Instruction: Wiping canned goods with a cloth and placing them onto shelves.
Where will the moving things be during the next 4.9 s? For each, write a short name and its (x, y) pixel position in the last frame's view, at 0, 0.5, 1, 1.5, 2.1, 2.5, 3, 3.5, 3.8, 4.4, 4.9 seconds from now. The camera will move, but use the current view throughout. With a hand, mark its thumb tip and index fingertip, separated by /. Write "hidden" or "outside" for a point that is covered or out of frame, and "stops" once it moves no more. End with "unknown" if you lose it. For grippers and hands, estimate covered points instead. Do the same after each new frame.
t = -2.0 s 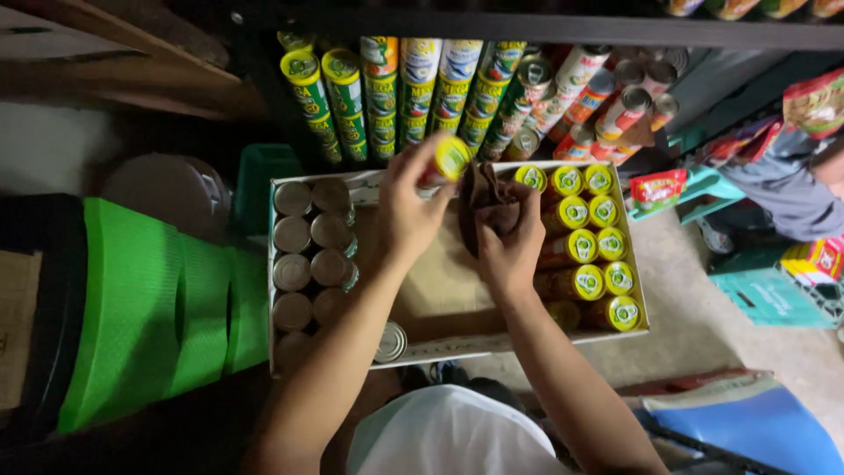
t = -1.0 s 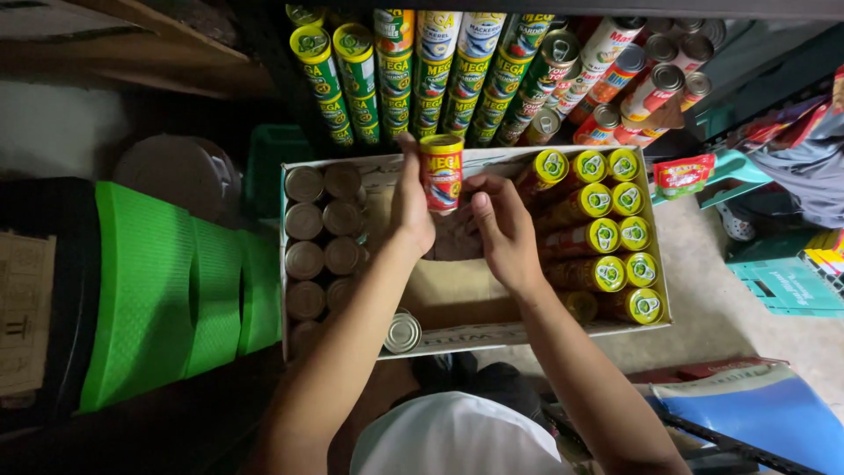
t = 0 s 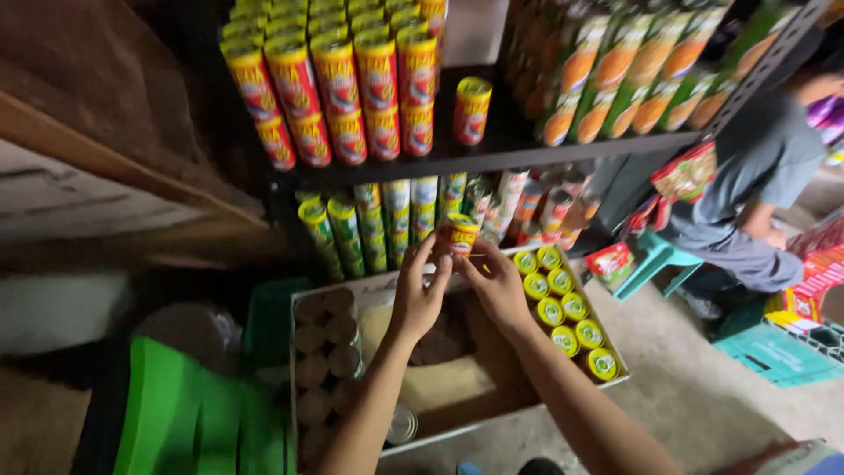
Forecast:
red Mega sardine can with yellow lid: (459, 237) (478, 62) (469, 65) (467, 67) (449, 47) (439, 48) (439, 48) (439, 48) hidden hidden hidden
red Mega sardine can with yellow lid: (471, 111) (471, 111) (463, 121) (463, 123) (445, 99) (442, 89) (440, 92) (440, 92) hidden hidden hidden
red Mega sardine can with yellow lid: (524, 265) (524, 265) (524, 265) (524, 265) (524, 265) (524, 265) (524, 265) (524, 265) (490, 263) (432, 289) (401, 292)
left hand: (447, 260)/(435, 235) (481, 150)/(446, 81) (479, 152)/(454, 89) (475, 161)/(450, 103) (475, 170)/(450, 108) (481, 186)/(470, 112) (484, 183)/(476, 108) (451, 253)/(478, 217) (454, 310)/(455, 275) (452, 321)/(434, 259) (432, 291)/(403, 261)
right hand: (452, 258)/(457, 242) (470, 94)/(486, 62) (471, 84)/(480, 66) (472, 95)/(478, 67) (451, 102)/(461, 89) (448, 118)/(453, 103) (442, 109)/(451, 97) (512, 192)/(504, 178) (487, 286)/(499, 254) (445, 295)/(465, 276) (446, 347)/(455, 305)

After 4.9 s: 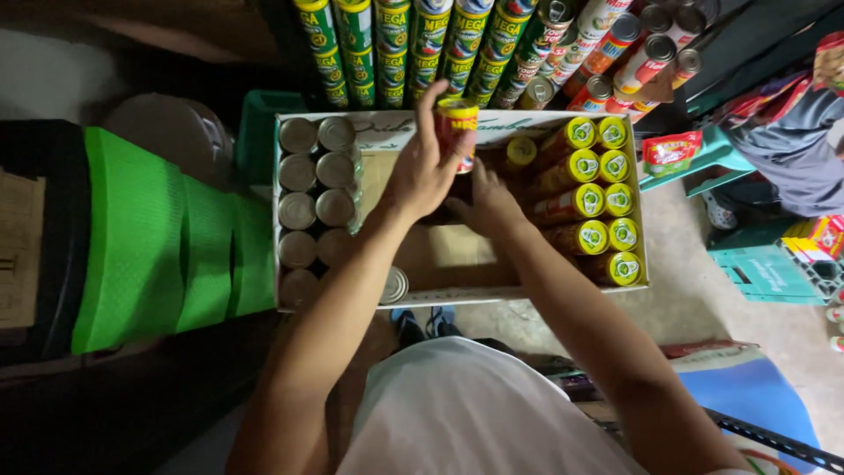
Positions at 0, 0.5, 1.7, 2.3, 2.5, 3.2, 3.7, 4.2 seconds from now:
red Mega sardine can with yellow lid: (456, 133) (459, 138) (441, 134) (450, 146) (449, 122) (444, 148) (453, 120) (453, 123)
dark brown cloth: (452, 201) (457, 202) (449, 152) (489, 129) (450, 151) (474, 135) (456, 152) (457, 143)
left hand: (469, 140)/(440, 88) (476, 128)/(457, 100) (436, 121)/(461, 127) (437, 122)/(462, 131) (436, 107)/(460, 124) (444, 123)/(455, 130) (452, 104)/(461, 115) (439, 110)/(463, 129)
right hand: (454, 206)/(477, 161) (460, 189)/(466, 172) (456, 196)/(453, 160) (482, 168)/(484, 124) (455, 200)/(445, 156) (480, 174)/(473, 133) (462, 184)/(457, 155) (459, 196)/(457, 151)

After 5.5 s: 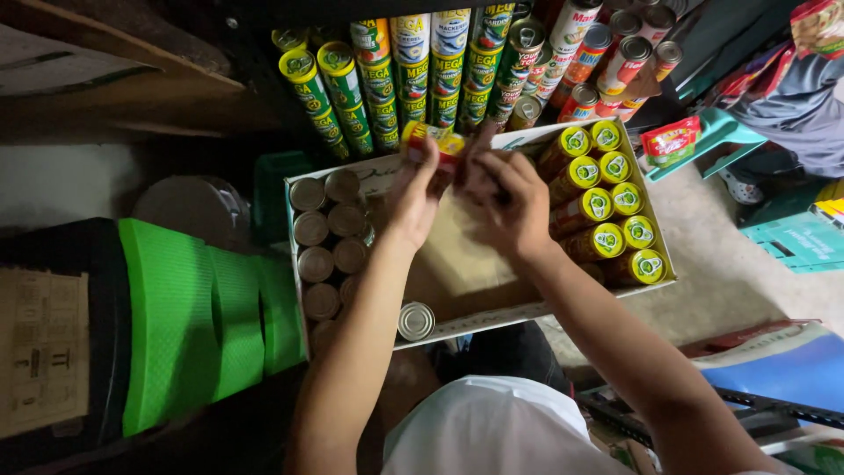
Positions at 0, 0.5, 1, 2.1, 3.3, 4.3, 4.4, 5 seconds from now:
red Mega sardine can with yellow lid: (433, 146) (442, 152) (442, 151) (447, 175) (448, 163) (436, 154) (430, 151) (421, 164)
dark brown cloth: (480, 165) (488, 174) (479, 185) (478, 183) (473, 189) (498, 168) (493, 174) (459, 216)
left hand: (432, 140)/(436, 136) (442, 149)/(444, 146) (444, 150)/(440, 148) (446, 183)/(467, 148) (439, 184)/(455, 141) (462, 156)/(415, 121) (438, 146)/(410, 126) (391, 144)/(432, 143)
right hand: (485, 190)/(473, 156) (495, 192)/(485, 162) (484, 195)/(478, 178) (483, 196)/(470, 167) (484, 196)/(469, 178) (497, 188)/(508, 155) (483, 204)/(492, 162) (469, 194)/(463, 185)

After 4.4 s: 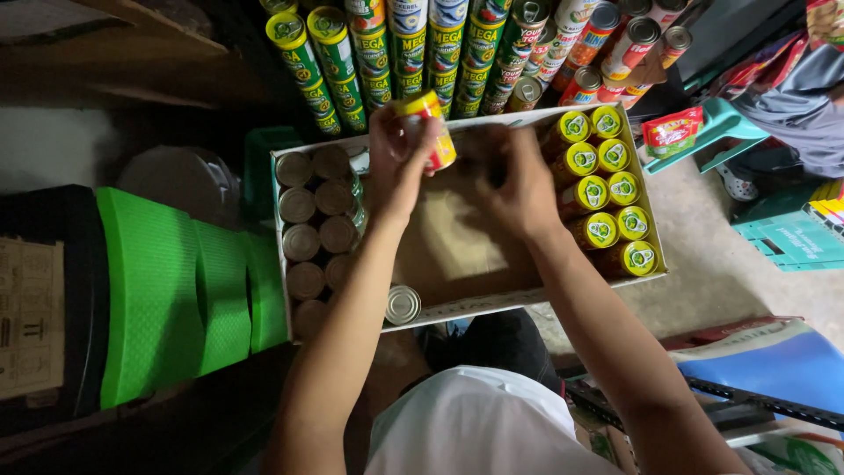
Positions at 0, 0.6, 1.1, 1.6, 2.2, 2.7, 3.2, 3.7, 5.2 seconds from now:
red Mega sardine can with yellow lid: (426, 131) (416, 143) (460, 145) (497, 148) (544, 32) outside outside outside outside
dark brown cloth: (491, 158) (455, 201) (459, 206) stops
left hand: (433, 124)/(406, 104) (386, 121)/(428, 122) (460, 139)/(445, 139) (488, 164)/(474, 149) (520, 69)/(510, 40) (528, 48)/outside unknown
right hand: (478, 188)/(490, 144) (464, 177)/(458, 167) (444, 187)/(472, 126) (505, 158)/(489, 142) (527, 71)/(550, 1) outside outside outside outside

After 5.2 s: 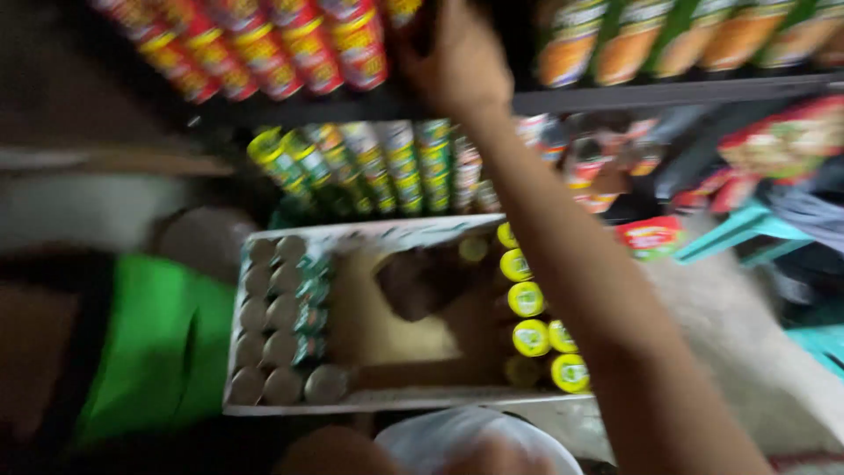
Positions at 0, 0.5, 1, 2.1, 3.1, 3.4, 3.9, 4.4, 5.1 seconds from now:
red Mega sardine can with yellow lid: (472, 249) (472, 249) (454, 253) (375, 305) (405, 311) (396, 280) (401, 283) (390, 291) hidden
dark brown cloth: (422, 281) (422, 281) (422, 281) (427, 243) (418, 278) (415, 317) (401, 315) (412, 311) (398, 306)
left hand: (231, 471)/(243, 453) (398, 226)/(407, 213) (448, 279)/(444, 264) (372, 300)/(377, 260) (406, 292)/(406, 276) (373, 265)/(400, 252) (383, 261)/(416, 253) (352, 265)/(392, 257) (347, 261)/(393, 244)

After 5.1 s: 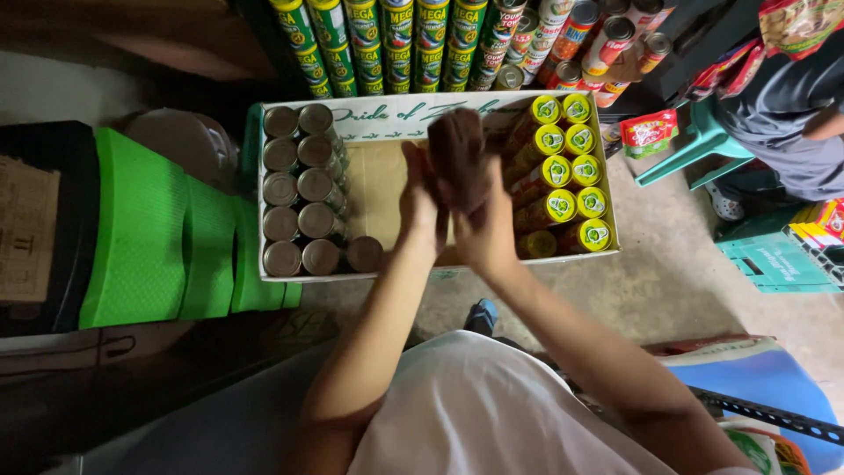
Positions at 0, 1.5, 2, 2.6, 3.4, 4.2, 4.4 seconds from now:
red Mega sardine can with yellow lid: hidden (425, 163) (425, 150) (414, 150) (413, 148) (426, 158) (429, 150)
dark brown cloth: (460, 161) (429, 213) (426, 200) (442, 201) (474, 168) (480, 178) (472, 197)
left hand: (399, 136)/(427, 142) (415, 164)/(431, 162) (417, 150)/(441, 145) (386, 145)/(422, 151) (423, 152)/(420, 143) (430, 161)/(417, 146) (428, 150)/(413, 135)
right hand: (455, 199)/(471, 165) (467, 208)/(454, 210) (447, 198)/(452, 197) (449, 212)/(458, 207) (482, 183)/(482, 179) (483, 185)/(491, 188) (480, 196)/(480, 201)

